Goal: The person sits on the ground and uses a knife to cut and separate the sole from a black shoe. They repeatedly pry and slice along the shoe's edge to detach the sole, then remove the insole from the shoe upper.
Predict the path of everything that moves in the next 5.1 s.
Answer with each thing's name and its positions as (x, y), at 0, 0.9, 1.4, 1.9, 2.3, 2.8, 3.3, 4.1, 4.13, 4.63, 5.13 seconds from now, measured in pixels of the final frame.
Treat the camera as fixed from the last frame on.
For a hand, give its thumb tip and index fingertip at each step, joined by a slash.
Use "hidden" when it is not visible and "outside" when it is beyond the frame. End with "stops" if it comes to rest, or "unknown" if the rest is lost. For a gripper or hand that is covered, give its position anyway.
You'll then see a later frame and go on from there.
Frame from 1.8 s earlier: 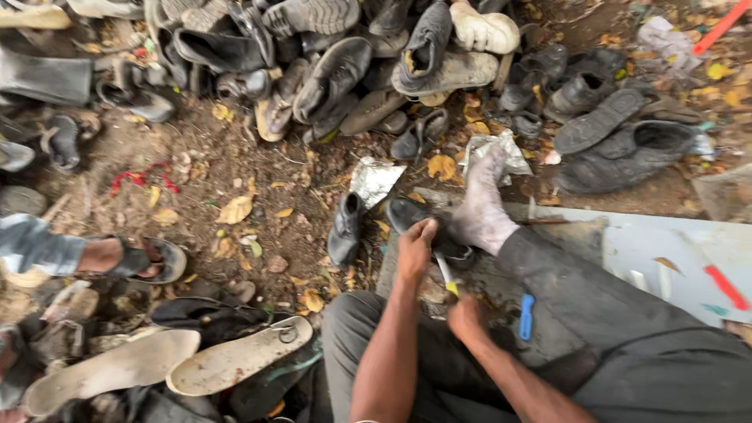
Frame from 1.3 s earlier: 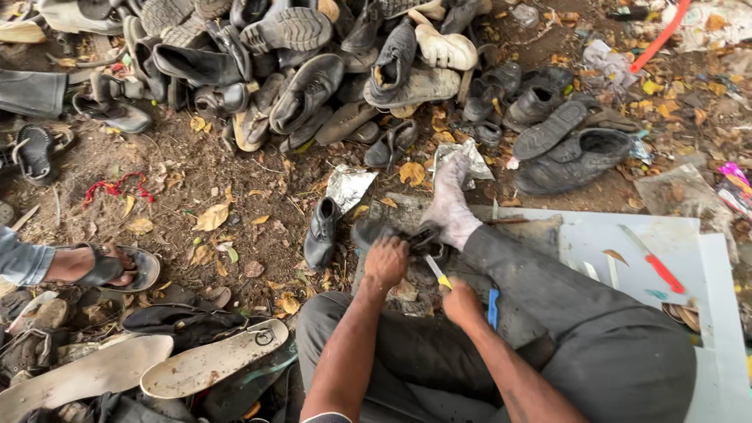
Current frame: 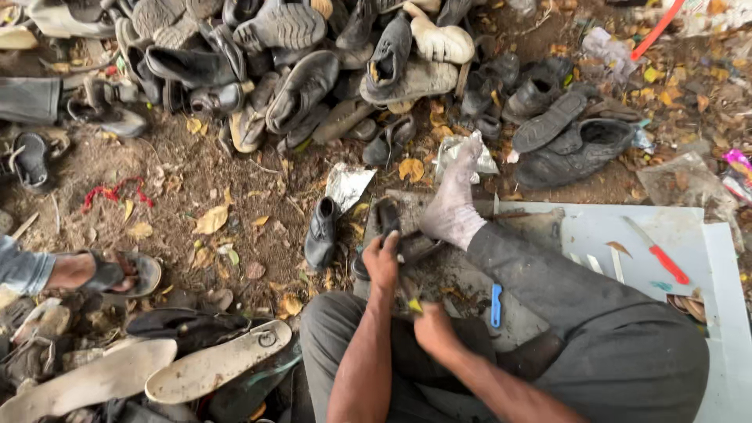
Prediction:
yellow-handled knife: (412, 301) (440, 291) (445, 259) (432, 302) (422, 322) (438, 294) (416, 243) (428, 298) (429, 298) (434, 319) (441, 289)
black shoe (upper): (381, 235) (423, 245) (420, 236) (423, 240) (423, 252) (399, 242) (393, 239) (379, 271) (380, 272) (369, 269) (380, 247)
left hand: (398, 238)/(398, 242) (426, 273)/(424, 267) (433, 267)/(429, 260) (430, 258)/(426, 261) (418, 247)/(418, 250) (414, 247)/(402, 248) (400, 259)/(389, 257) (393, 274)/(386, 281) (395, 275)/(387, 283) (374, 267)/(365, 270) (404, 271)/(390, 267)
right hand: (421, 320)/(417, 315) (438, 290)/(438, 288) (447, 262)/(450, 262) (433, 303)/(436, 302) (421, 331)/(421, 329) (438, 311)/(439, 305) (425, 264)/(421, 247) (447, 313)/(435, 295) (447, 312)/(435, 295) (442, 317)/(429, 311) (449, 299)/(444, 283)

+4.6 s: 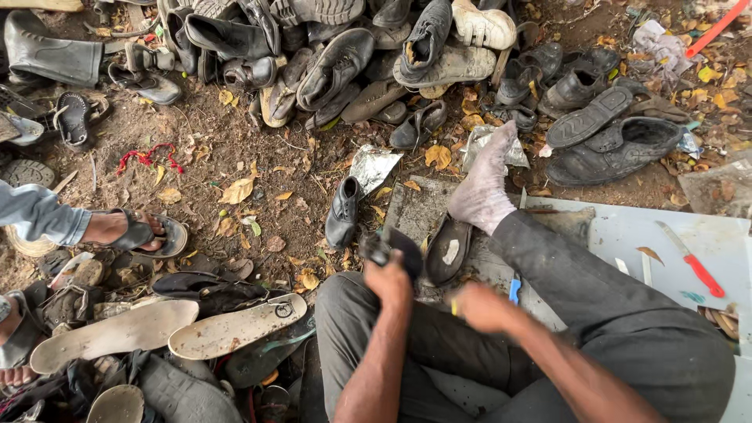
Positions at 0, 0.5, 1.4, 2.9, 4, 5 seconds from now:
yellow-handled knife: (454, 307) (461, 278) (478, 257) (488, 239) (489, 250) (454, 247)
black shoe (upper): (391, 253) (402, 232) (293, 315) hidden hidden hidden
black shoe sole with white patch: (448, 249) (448, 249) (448, 249) (186, 72) hidden hidden
small black lace-up shoe: (343, 213) (343, 213) (343, 213) (343, 213) (394, 217) (429, 221)
left hand: (396, 250)/(387, 253) (425, 257)/(410, 252) (290, 357)/(302, 322) (235, 134)/(225, 126) (380, 230)/(373, 216) (416, 244)/(414, 242)
right hand: (461, 305)/(449, 298) (469, 288)/(465, 272) (486, 278)/(484, 264) (494, 262)/(490, 251) (496, 269)/(496, 255) (469, 266)/(467, 252)

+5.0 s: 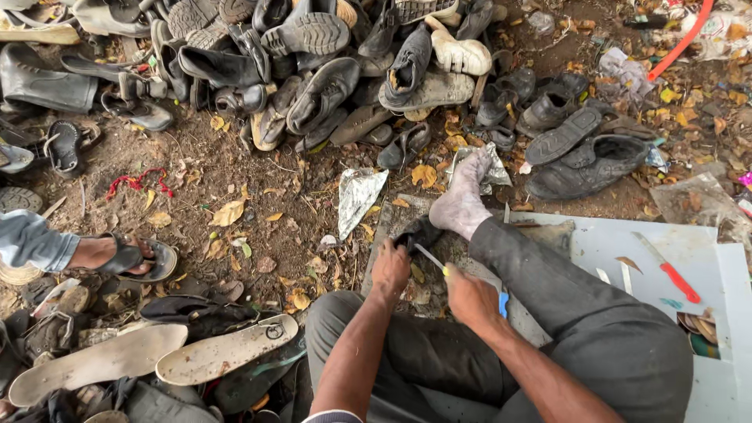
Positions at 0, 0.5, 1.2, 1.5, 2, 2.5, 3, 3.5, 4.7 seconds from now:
yellow-handled knife: (437, 262) (412, 255) (413, 263) (416, 270) (423, 271) (427, 282) (435, 285) (436, 286) (446, 290)
small black lace-up shoe: (415, 237) (414, 238) (412, 243) (413, 246) (414, 240) (416, 242) (421, 244) (420, 247) (429, 246)
left hand: (402, 260)/(400, 258) (401, 268)/(403, 261) (397, 265)/(398, 267) (401, 268)/(401, 271) (405, 267)/(403, 263) (406, 263)/(404, 260) (422, 270)/(417, 273) (425, 269)/(423, 272) (436, 270)/(433, 267)
right hand: (452, 280)/(450, 267) (425, 268)/(424, 256) (426, 282)/(425, 271) (428, 290)/(429, 276) (435, 289)/(433, 276) (434, 297)/(435, 296) (446, 299)/(442, 288) (438, 293)/(438, 288) (445, 295)/(448, 296)

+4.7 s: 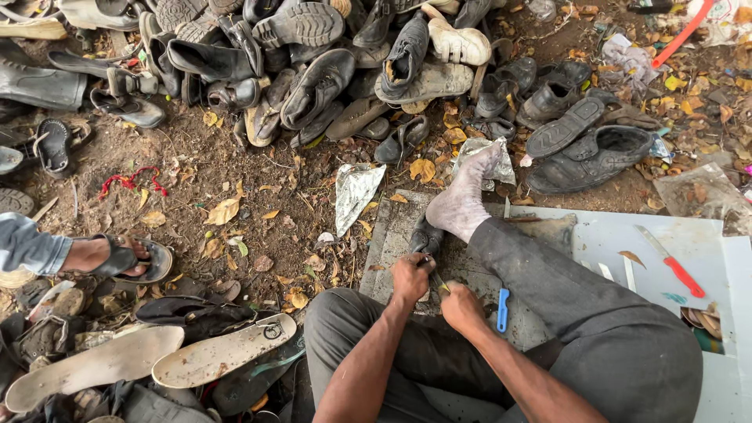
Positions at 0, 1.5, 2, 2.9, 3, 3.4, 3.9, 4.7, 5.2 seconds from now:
yellow-handled knife: (443, 283) (441, 279) (442, 277) (449, 266) (446, 262) (432, 259) (424, 286) (442, 282) (436, 274)
small black lace-up shoe: (424, 240) (443, 249) (446, 249) (417, 253) (416, 250) (410, 238) (403, 242) (417, 236) (409, 235)
left hand: (433, 264)/(429, 260) (439, 249)/(442, 247) (446, 253)/(451, 248) (439, 260)/(430, 250) (433, 252)/(426, 246) (418, 237)/(417, 239) (405, 232)/(403, 238) (434, 249)/(407, 245) (421, 249)/(403, 253)
right hand: (442, 288)/(445, 289) (435, 290)/(437, 286) (437, 284)/(440, 288) (449, 275)/(454, 274) (445, 270)/(450, 269) (434, 270)/(436, 271) (426, 287)/(428, 283) (452, 291)/(448, 282) (437, 282)/(439, 279)

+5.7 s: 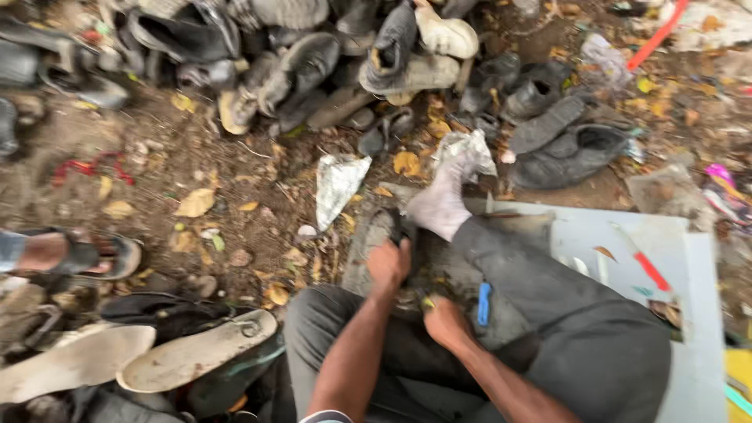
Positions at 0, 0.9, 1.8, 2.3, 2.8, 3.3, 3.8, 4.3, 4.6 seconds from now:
yellow-handled knife: (427, 301) (452, 301) (435, 285) (439, 277) (399, 223) (410, 232) (438, 281) (452, 285) (433, 281)
small black lace-up shoe: (391, 233) (419, 242) (392, 242) (393, 236) (387, 237) (388, 240) (379, 247) (373, 250) (373, 250)
grey-brown insole: hidden (422, 256) (422, 256) (422, 256) (417, 241) (415, 232) (423, 250) (423, 254) (412, 240)
left hand: (410, 238)/(394, 249) (414, 235)/(411, 254) (407, 244)/(404, 241) (410, 235)/(395, 221) (399, 232)/(397, 231) (396, 233)/(395, 232) (379, 236)/(376, 233) (405, 248)/(388, 240) (407, 258)/(394, 251)
right hand: (432, 305)/(431, 305) (451, 314)/(451, 305) (439, 299)/(432, 284) (437, 287)/(443, 272) (412, 234)/(408, 224) (422, 253)/(415, 244) (445, 291)/(435, 281) (462, 294)/(455, 281) (443, 292)/(437, 278)

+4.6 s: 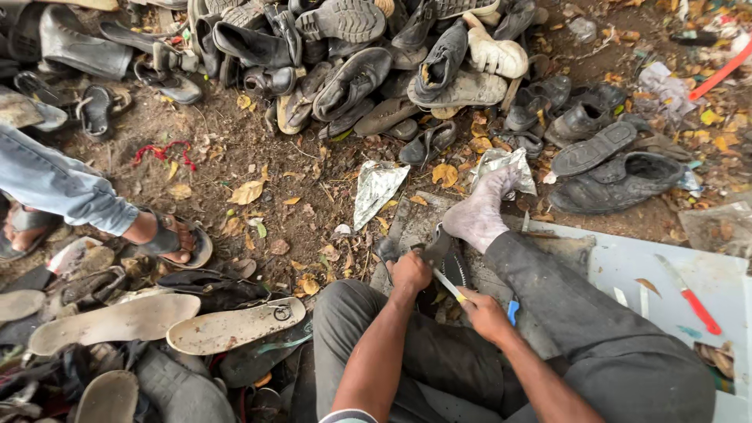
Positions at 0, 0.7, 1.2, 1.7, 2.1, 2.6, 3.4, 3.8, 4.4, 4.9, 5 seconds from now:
yellow-handled knife: (454, 290) (472, 263) (462, 273) (462, 266) (442, 277) (444, 292) (458, 266) (473, 269) (458, 272) (454, 267) (459, 263)
small black lace-up shoe: (399, 253) outside hidden hidden hidden hidden hidden hidden hidden hidden hidden
small black shoe sole: (452, 268) (452, 268) (440, 276) (370, 270) hidden hidden hidden hidden hidden hidden hidden
grey-brown insole: (438, 248) outside outside stops
brown slip-on shoe: (385, 116) (385, 116) (385, 116) (385, 116) (385, 116) (390, 88) (419, 233) (426, 254) (424, 237) (438, 241) (447, 243)
left hand: (431, 264)/(419, 257) outside (434, 270)/(433, 282) (348, 282)/(358, 269) (218, 131)/(227, 127) (386, 103)/(381, 87) (406, 243)/(409, 227) (405, 243)/(406, 230) (414, 259)/(412, 263) (433, 271)/(429, 268) (443, 278)/(442, 275)
right hand: (463, 303)/(458, 288) (461, 274)/(475, 267) (457, 280)/(460, 281) (456, 277)/(469, 271) (440, 287)/(449, 280) (438, 293)/(449, 286) (452, 273)/(460, 272) (465, 280)/(472, 279) (460, 281)/(464, 272) (455, 273)/(462, 273) (459, 270)/(462, 268)

